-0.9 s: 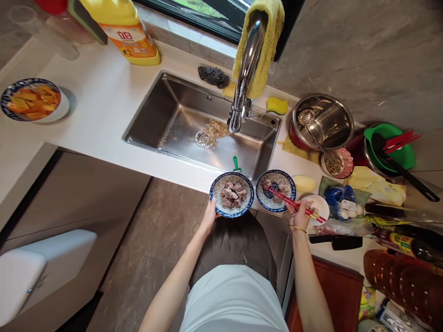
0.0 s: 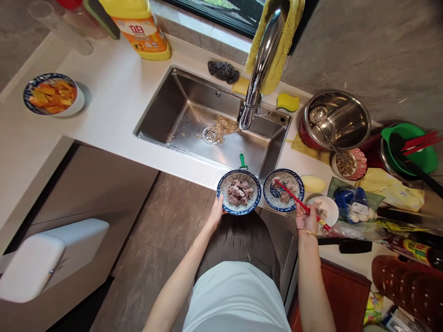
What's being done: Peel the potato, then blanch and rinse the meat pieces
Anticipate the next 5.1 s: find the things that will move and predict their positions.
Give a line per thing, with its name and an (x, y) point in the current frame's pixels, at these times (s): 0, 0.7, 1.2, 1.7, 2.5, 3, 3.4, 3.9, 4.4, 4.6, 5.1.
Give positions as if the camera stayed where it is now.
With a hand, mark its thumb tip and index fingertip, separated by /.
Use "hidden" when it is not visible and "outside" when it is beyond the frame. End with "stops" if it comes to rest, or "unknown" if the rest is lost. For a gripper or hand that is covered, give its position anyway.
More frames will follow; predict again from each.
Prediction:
pair of red chopsticks: (302, 205) (317, 209) (314, 209) (265, 204) (309, 221) (305, 219) (272, 209) (273, 208) (319, 220) (317, 216) (280, 210)
right hand: (312, 201)/(306, 206) (324, 203)/(315, 204) (329, 208)/(319, 211) (267, 201)/(261, 205) (317, 218)/(309, 219) (318, 217)/(309, 221) (279, 203)/(271, 208) (277, 203)/(270, 208) (330, 217)/(319, 216) (328, 215)/(317, 215) (291, 207)/(282, 211)

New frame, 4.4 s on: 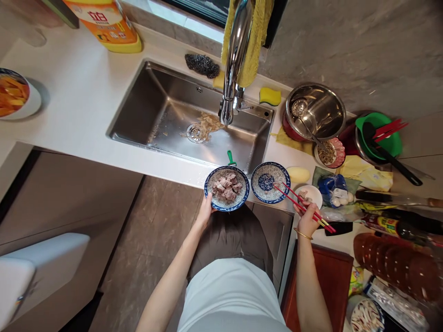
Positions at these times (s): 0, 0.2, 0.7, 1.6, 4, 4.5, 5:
blue-patterned bowl of meat: (226, 188) (227, 188) (226, 189) (227, 188) (225, 189) (255, 194) (271, 192)
blue-patterned shallow bowl: (270, 183) (270, 183) (270, 183) (270, 183) (284, 151) stops
pair of red chopsticks: (304, 207) (302, 205) (267, 202) (287, 207) (271, 189) (278, 143) (278, 149)
left hand: (211, 192)/(213, 189) (211, 192)/(213, 189) (211, 192)/(213, 189) (211, 193)/(213, 189) (214, 196)/(209, 187) (242, 196)/(237, 187) (262, 194)/(256, 185)
right hand: (314, 204)/(304, 204) (312, 202)/(302, 204) (277, 198)/(269, 203) (298, 204)/(290, 207) (281, 165)/(277, 168) (279, 141)/(277, 136) (291, 163)/(291, 154)

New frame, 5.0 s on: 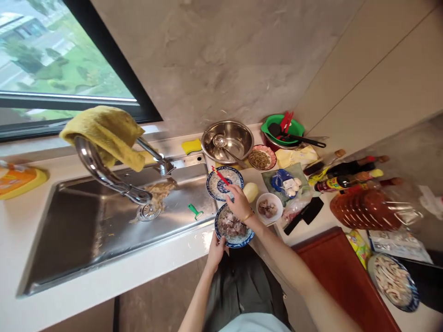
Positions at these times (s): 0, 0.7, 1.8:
blue-patterned bowl of meat: (234, 226) (253, 229) (274, 231)
left hand: (227, 234)/(222, 226) (253, 251)/(253, 238) (327, 264)/(329, 256)
right hand: (229, 194)/(225, 187) outside/(440, 222) (437, 199)/outside

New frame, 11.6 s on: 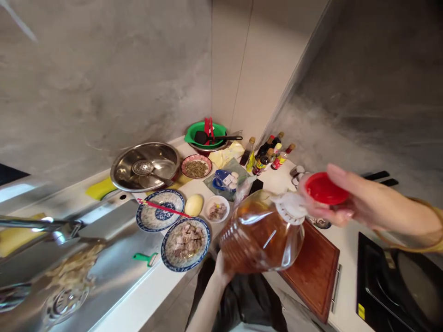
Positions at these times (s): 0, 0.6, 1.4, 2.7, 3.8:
red bottle cap: (325, 189) (327, 142) (311, 151) hidden hidden
yellow seasoning packet: (251, 163) (251, 163) (251, 163) (253, 204) (243, 202)
right hand: (322, 164)/(319, 206) (331, 130)/(320, 145) (311, 154)/(308, 148) (250, 213)/(251, 206) (237, 212)/(239, 209)

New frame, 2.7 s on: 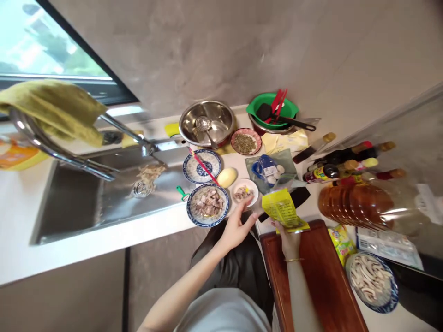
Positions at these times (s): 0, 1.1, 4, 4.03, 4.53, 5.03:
yellow seasoning packet: (283, 209) (274, 200) (239, 199) (239, 200) (248, 205) (242, 198)
left hand: (257, 215)/(255, 199) (237, 225)/(241, 221) (182, 234)/(188, 231) stops
right hand: (275, 222)/(280, 213) (261, 209)/(265, 206) (218, 218)/(225, 213) (218, 220)/(226, 215) (228, 223)/(234, 220) unknown

